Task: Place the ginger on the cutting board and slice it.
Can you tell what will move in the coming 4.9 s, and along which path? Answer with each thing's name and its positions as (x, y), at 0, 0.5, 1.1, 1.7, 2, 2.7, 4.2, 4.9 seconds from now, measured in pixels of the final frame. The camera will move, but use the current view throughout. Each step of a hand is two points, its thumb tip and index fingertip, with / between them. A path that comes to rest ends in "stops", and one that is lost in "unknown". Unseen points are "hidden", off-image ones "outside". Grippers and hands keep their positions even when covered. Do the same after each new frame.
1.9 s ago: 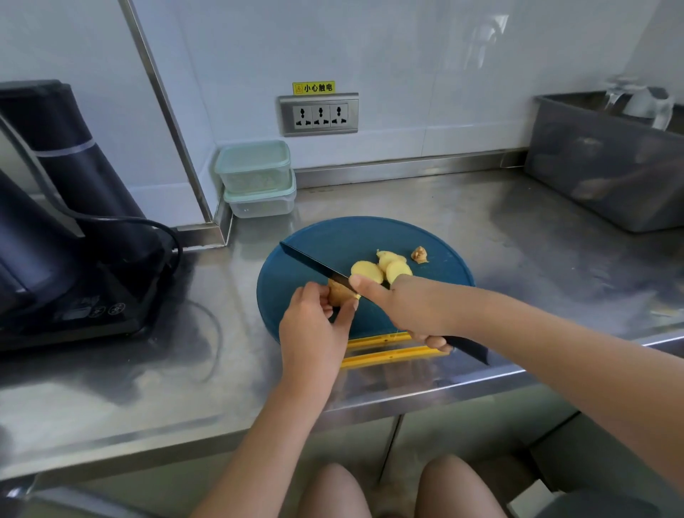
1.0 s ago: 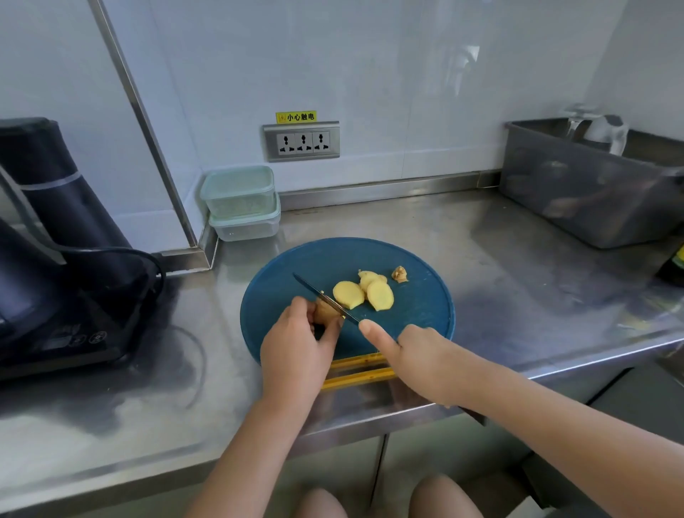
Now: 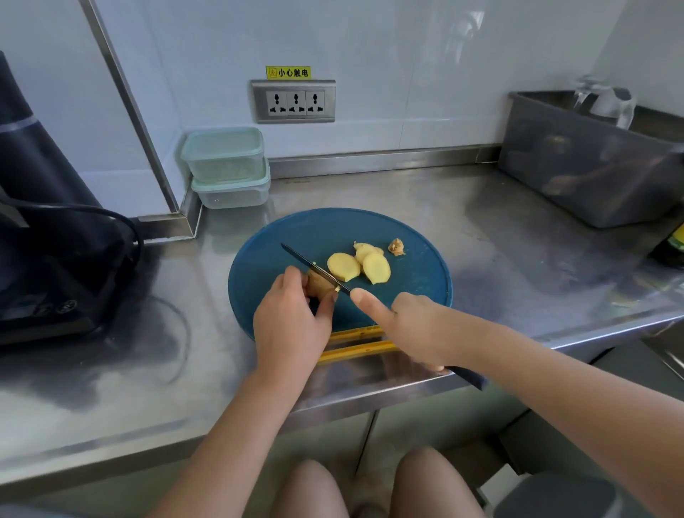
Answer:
black kitchen knife: (348, 293) (333, 280) (332, 279) (349, 292) (330, 273) (366, 303) (359, 277) (382, 291)
right hand: (354, 285)/(380, 327) (338, 280)/(352, 312) (320, 266)/(364, 320) (324, 260)/(368, 315) (300, 241)/(344, 288) (348, 268)/(392, 322) (338, 239)/(382, 286) (378, 276)/(422, 330)

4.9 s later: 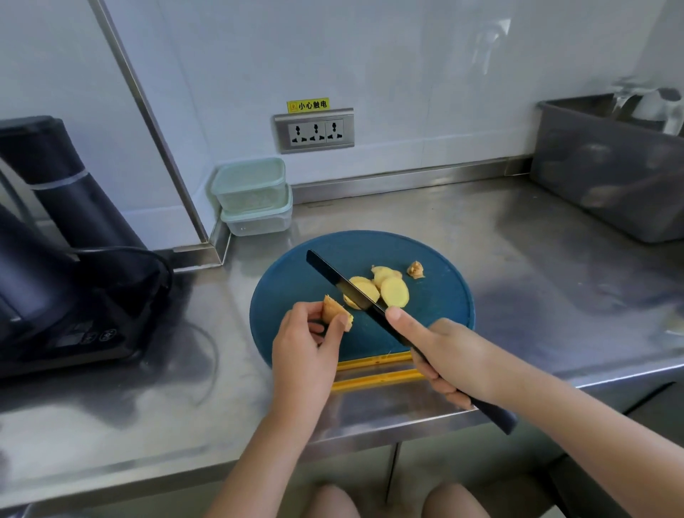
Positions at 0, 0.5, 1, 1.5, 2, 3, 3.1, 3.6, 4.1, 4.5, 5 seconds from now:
black kitchen knife: (390, 326) (363, 333) (355, 322) (353, 321) (353, 319) (352, 317) (354, 313) (373, 324) (352, 317) stops
right hand: (384, 311)/(433, 367) (370, 339)/(421, 380) (361, 327)/(407, 373) (358, 327)/(403, 373) (357, 325)/(403, 374) (358, 319)/(405, 368) (358, 315)/(406, 365) (353, 300)/(405, 348) (333, 293)/(384, 346) (353, 320)/(401, 367) (356, 315)/(398, 368)

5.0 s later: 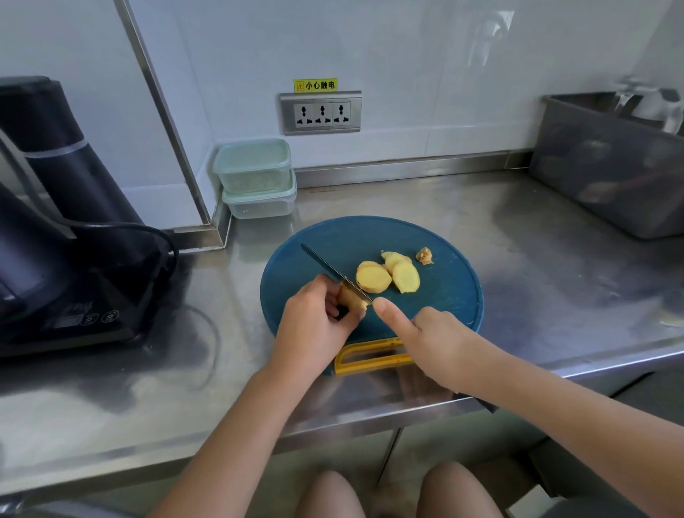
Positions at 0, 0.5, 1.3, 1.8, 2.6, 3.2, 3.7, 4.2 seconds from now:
black kitchen knife: (370, 301) (362, 303) (349, 287) (364, 298) (379, 304) (362, 294) (375, 305) (379, 313)
right hand: (374, 300)/(414, 353) (365, 299)/(391, 336) (390, 316)/(394, 275) (397, 306)/(397, 282) (368, 292)/(408, 361) (350, 278)/(391, 347) (353, 267)/(387, 323) (362, 284)/(402, 346)

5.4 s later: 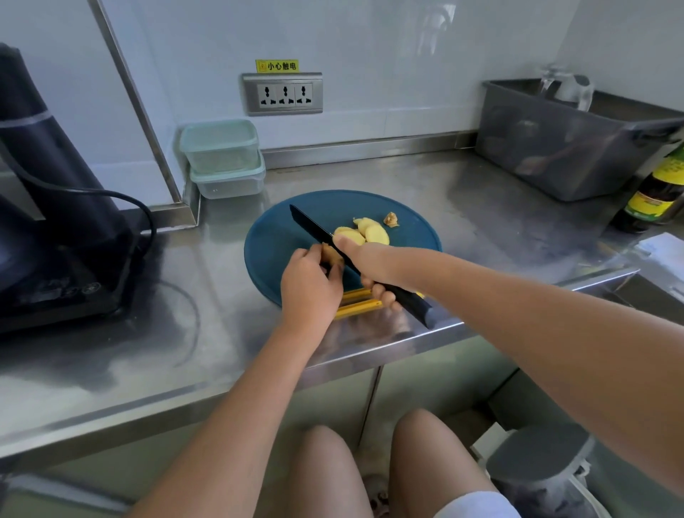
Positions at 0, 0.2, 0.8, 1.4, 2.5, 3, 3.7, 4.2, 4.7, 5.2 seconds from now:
black kitchen knife: (352, 264) (335, 255) (374, 218) (371, 254) (357, 254) (357, 252) (358, 254) (359, 250) (350, 255) (376, 250)
chunk of ginger root: (331, 256) (332, 260) (330, 254) (336, 256) (337, 255) (338, 255) (337, 256) (340, 254) (338, 251) (347, 250)
left hand: (335, 253)/(329, 254) (341, 257)/(336, 260) (339, 258)/(327, 248) (343, 254)/(331, 246) (344, 253)/(334, 248) (344, 255)/(333, 250) (344, 255)/(333, 250) (351, 256)/(337, 250) (352, 253)/(337, 246) (348, 259)/(341, 252)
right hand: (331, 234)/(366, 279) (318, 228)/(351, 277) (355, 192)/(397, 227) (364, 237)/(408, 279) (365, 255)/(407, 287) (364, 253)/(407, 286) (365, 255)/(406, 289) (366, 248)/(407, 285) (356, 248)/(396, 291) (375, 241)/(399, 285)

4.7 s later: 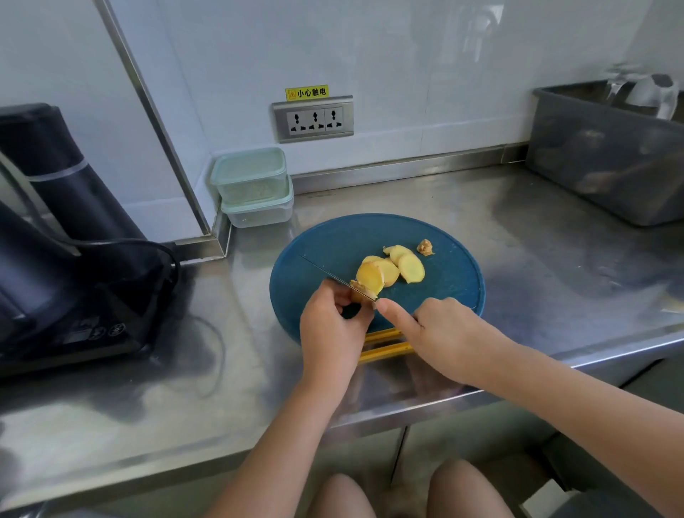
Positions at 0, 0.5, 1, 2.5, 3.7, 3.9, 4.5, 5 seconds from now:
black kitchen knife: (373, 302) (405, 293) (427, 284) (382, 301) stops
left hand: (378, 296)/(361, 288) (374, 301)/(366, 293) (387, 295)/(363, 272) (370, 298)/(352, 292) (368, 301)/(358, 295) (371, 301)/(356, 294) (372, 303)/(355, 298) (373, 301)/(357, 292)
right hand: (380, 296)/(426, 346) (403, 284)/(431, 332) (422, 267)/(463, 322) (383, 295)/(430, 338) (388, 307)/(435, 348) (388, 298)/(430, 342) (378, 294)/(426, 336) (385, 300)/(433, 347)

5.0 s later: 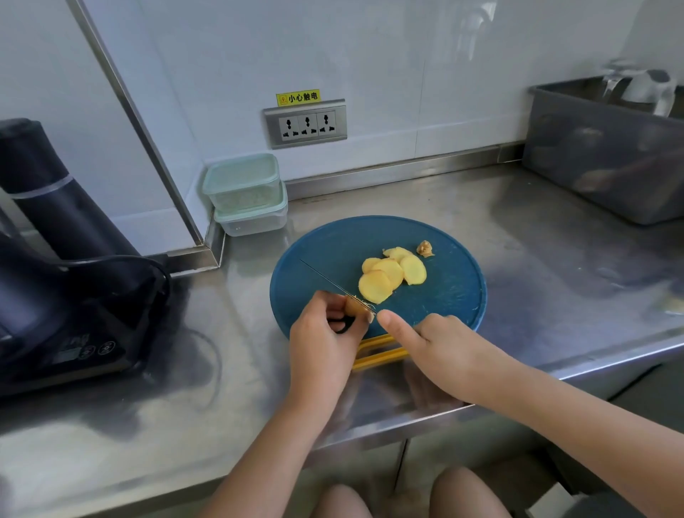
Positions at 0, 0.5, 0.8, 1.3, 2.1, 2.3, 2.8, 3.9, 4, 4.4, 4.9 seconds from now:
black kitchen knife: (375, 313) (387, 318) (384, 319) (373, 314) (370, 320) (367, 319) (359, 306) (359, 310) (351, 303) (379, 323) (374, 312)
left hand: (369, 310)/(352, 302) (367, 308)/(356, 302) (367, 307)/(355, 300) (365, 306)/(353, 306) (362, 310)/(354, 310) (361, 312)/(356, 308) (362, 310)/(354, 313) (359, 310)/(356, 314) (359, 310)/(356, 315) (361, 309)/(356, 309) (365, 305)/(358, 309)
right hand: (380, 311)/(431, 358) (378, 315)/(421, 358) (379, 312)/(419, 349) (378, 315)/(420, 365) (391, 311)/(409, 339) (377, 322)/(393, 321) (376, 316)/(408, 328) (371, 313)/(418, 349) (363, 307)/(408, 339) (414, 341)/(409, 285) (408, 325)/(404, 288)

